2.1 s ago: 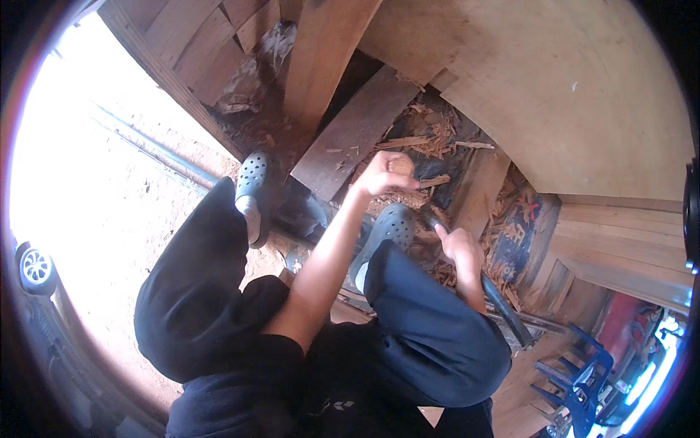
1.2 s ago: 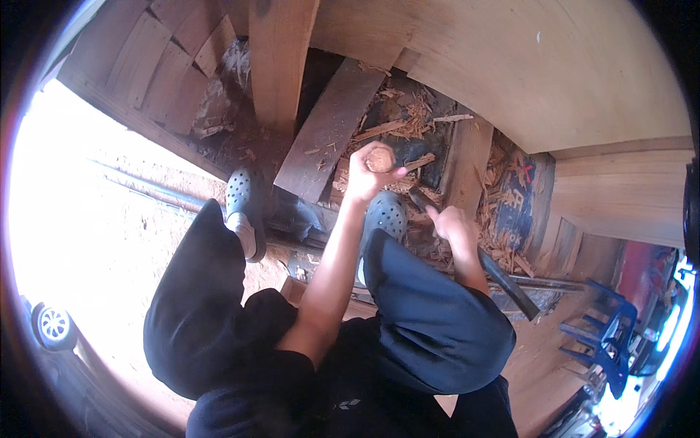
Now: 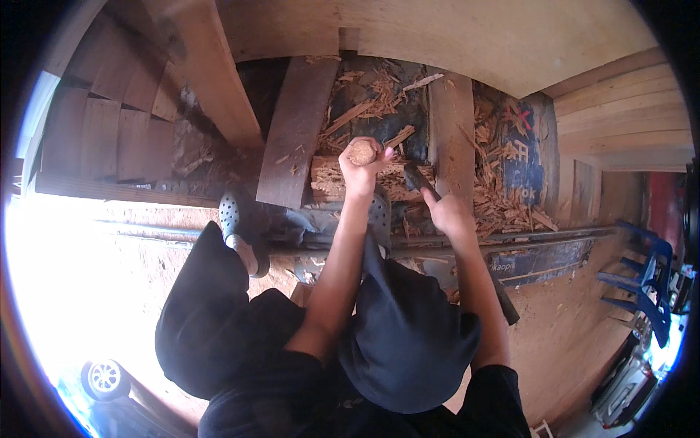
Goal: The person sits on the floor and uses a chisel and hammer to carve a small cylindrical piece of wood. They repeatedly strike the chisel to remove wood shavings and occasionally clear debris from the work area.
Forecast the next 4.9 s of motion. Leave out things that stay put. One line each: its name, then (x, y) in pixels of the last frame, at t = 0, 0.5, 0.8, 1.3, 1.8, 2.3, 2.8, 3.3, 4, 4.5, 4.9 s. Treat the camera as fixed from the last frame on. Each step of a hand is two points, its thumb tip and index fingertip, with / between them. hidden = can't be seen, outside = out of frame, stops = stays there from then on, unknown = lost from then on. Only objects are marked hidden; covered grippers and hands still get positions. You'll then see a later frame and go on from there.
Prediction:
wooden-handled chisel: (362, 153) (378, 141) (377, 148) (348, 143) (362, 145) (382, 151) (379, 151) (376, 136) (403, 139) (416, 145) (417, 148)
claw hammer with dark handle: (459, 239) (455, 234) (456, 234) (459, 226) (462, 227) (459, 237) (458, 239) (459, 239) (489, 208) (465, 210) (605, 291)
left hand: (392, 150)/(377, 145) (406, 149)/(393, 138) (406, 156)/(394, 145) (383, 149)/(368, 140) (392, 152)/(381, 141) (408, 157)/(397, 146) (410, 158)/(398, 148) (405, 146)/(393, 136) (426, 151)/(413, 139) (435, 156)/(424, 145) (434, 158)/(423, 147)
right hand: (426, 187)/(444, 203) (416, 188)/(436, 202) (415, 187)/(435, 200) (411, 186)/(432, 197) (413, 184)/(434, 196) (417, 187)/(437, 199) (420, 190)/(438, 208) (420, 191)/(439, 209) (494, 193)/(485, 228) (452, 186)/(451, 199) (648, 332)/(616, 273)

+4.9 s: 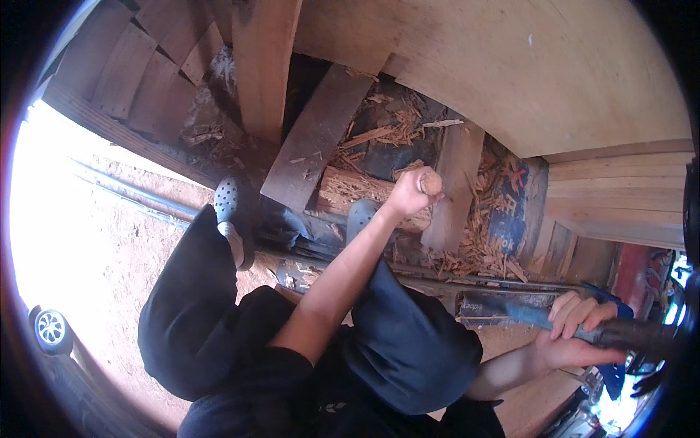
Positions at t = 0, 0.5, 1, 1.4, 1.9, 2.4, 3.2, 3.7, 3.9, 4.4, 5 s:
wooden-handled chisel: (430, 184) (428, 184) (427, 186) (427, 186) (429, 188) (431, 191) (430, 197) (424, 198) (425, 199) (422, 196) (442, 186)
claw hammer with dark handle: (580, 326) (547, 290) (476, 253) (538, 312) (571, 342) (528, 287) (453, 268) (423, 255) (432, 256) (461, 269) (473, 262)
left hand: (442, 197)/(435, 184) (440, 197)/(434, 184) (439, 198)/(433, 185) (439, 200)/(432, 188) (438, 201)/(434, 187) (439, 207)/(435, 191) (437, 209)/(436, 195) (436, 212)/(429, 194) (444, 216)/(430, 187) (440, 208)/(430, 194) (448, 191)/(444, 180)
right hand: (613, 359)/(590, 313) (553, 298)/(527, 298) (479, 239)/(464, 262) (558, 381)/(556, 327) (600, 376)/(569, 337) (548, 286)/(512, 295) (463, 257)/(444, 277) (424, 250)/(425, 264) (431, 238)/(428, 253) (427, 224)/(436, 227) (430, 212)/(437, 224)

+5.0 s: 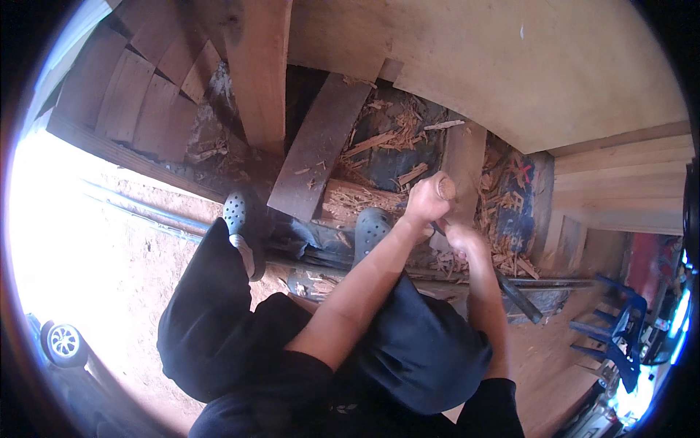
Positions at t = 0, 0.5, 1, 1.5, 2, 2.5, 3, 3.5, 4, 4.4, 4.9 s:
wooden-handled chisel: (445, 188) (443, 190) (434, 207) (406, 193) (412, 197) (391, 197) (429, 179) (414, 207) (391, 197) (391, 194) (399, 195)
claw hammer with dark handle: (481, 263) (473, 266) (476, 260) (469, 260) (469, 261) (455, 272) (430, 280) (423, 278) (420, 278) (419, 275) (418, 263)
left hand: (452, 193)/(447, 183) (450, 203)/(445, 189) (443, 208)/(435, 199) (426, 199)/(416, 189) (428, 192)/(416, 190) (415, 189)/(401, 188) (459, 181)/(446, 172) (432, 215)/(425, 206) (415, 205)/(407, 195) (415, 204)/(406, 193) (422, 204)/(415, 195)
right hand: (436, 215)/(444, 226) (436, 216)/(443, 230) (428, 222)/(439, 231) (427, 215)/(443, 237) (433, 220)/(444, 233) (430, 233)/(441, 244) (424, 260)/(427, 261) (418, 263)/(428, 249) (420, 256)/(419, 269) (418, 255)/(419, 263) (413, 256)/(417, 259)

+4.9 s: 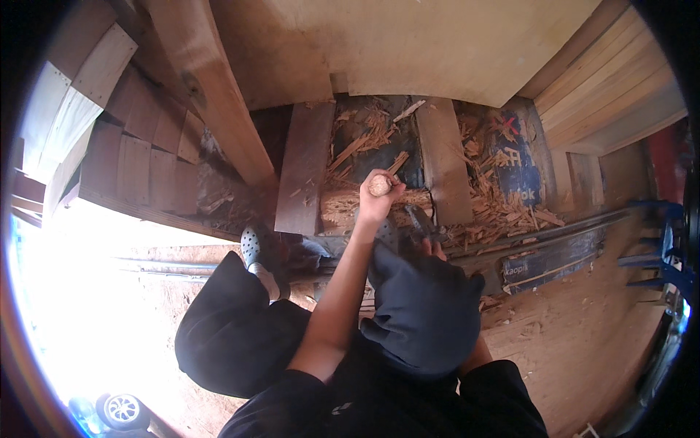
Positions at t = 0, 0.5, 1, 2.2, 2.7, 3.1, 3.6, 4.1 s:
wooden-handled chisel: (380, 185) (378, 178) (386, 173) (379, 177) (386, 185) (386, 181) (394, 174) (416, 177)
claw hammer with dark handle: (433, 246) (436, 241) (436, 248) (437, 255) (436, 256) (435, 256) (443, 241) (472, 219)
left hand: (403, 186)/(394, 179) (402, 179)/(392, 174) (410, 179)/(401, 169) (405, 182)/(395, 172) (410, 188)/(399, 181) (411, 186)/(401, 179) (419, 183)/(406, 174) (428, 184)/(423, 177)
right hand: (425, 242)/(432, 244) (436, 233)/(436, 239) (432, 239)/(435, 248) (423, 247)/(433, 249) (421, 247)/(433, 250) (421, 247)/(432, 252) (428, 236)/(436, 237) (460, 220)/(468, 217)

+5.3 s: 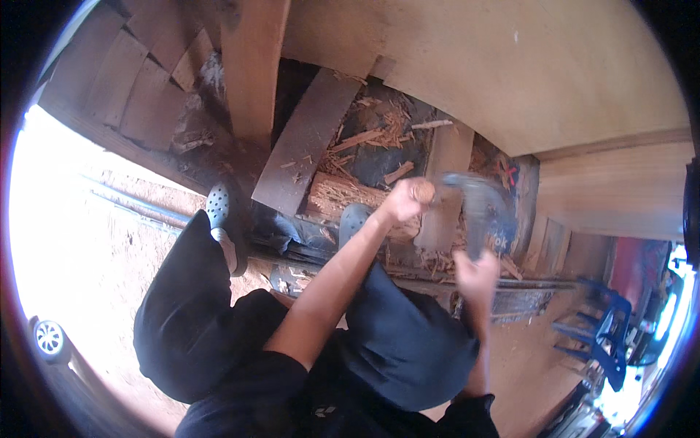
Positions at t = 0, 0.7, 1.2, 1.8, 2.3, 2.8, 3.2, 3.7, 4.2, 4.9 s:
wooden-handled chisel: (422, 192) (424, 195) (426, 197) (426, 199) (424, 199) (421, 195) (421, 196) (413, 192) (409, 189) (408, 181)
claw hammer with dark handle: (476, 254) (552, 294) (495, 267) (469, 267) (430, 277) (434, 269) (454, 285) (450, 286) (438, 298) (439, 295)
left hand: (431, 207)/(428, 194) (435, 208)/(428, 197) (432, 207)/(430, 198) (429, 209)/(429, 201) (446, 212)/(426, 190) (438, 207)/(429, 197) (443, 199)/(425, 191) (434, 198)/(424, 194) (431, 193)/(416, 186) (421, 208)/(414, 197)
right hand: (464, 251)/(468, 252) (533, 278)/(531, 283) (478, 266)/(486, 266) (452, 266)/(457, 266) (423, 265)/(423, 279) (429, 251)/(430, 271) (435, 238)/(439, 254) (425, 237)/(430, 255) (419, 249)/(423, 269) (420, 247)/(425, 266)

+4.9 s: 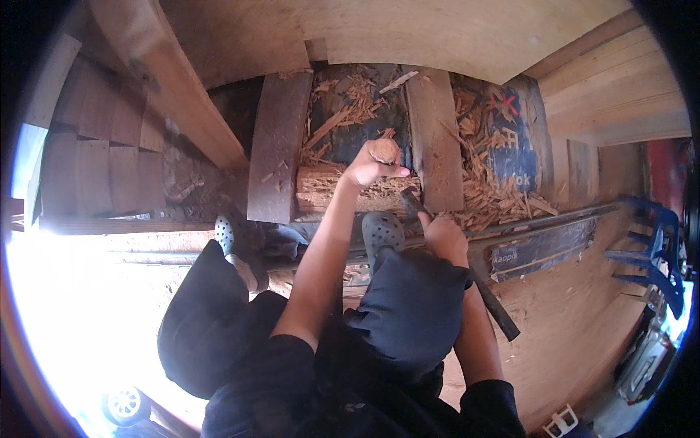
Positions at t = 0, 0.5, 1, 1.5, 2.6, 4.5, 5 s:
wooden-handled chisel: (383, 151) (379, 161) (370, 162) (377, 164) (409, 174) (418, 184) (415, 181)
claw hammer with dark handle: (459, 260) (457, 259) (458, 260) (457, 261) (454, 240) (556, 274) (485, 247)
left hand: (407, 174)/(396, 164) (411, 161)/(397, 162) (400, 164)/(388, 163) (405, 170)/(392, 166) (425, 185)/(417, 181) (426, 193)/(422, 183) (424, 187)/(421, 179)
right hand: (424, 214)/(437, 232) (422, 215)/(435, 233) (422, 213)/(435, 233) (423, 213)/(435, 233) (453, 229)/(450, 253) (551, 290)/(531, 265) (478, 237)/(478, 237)

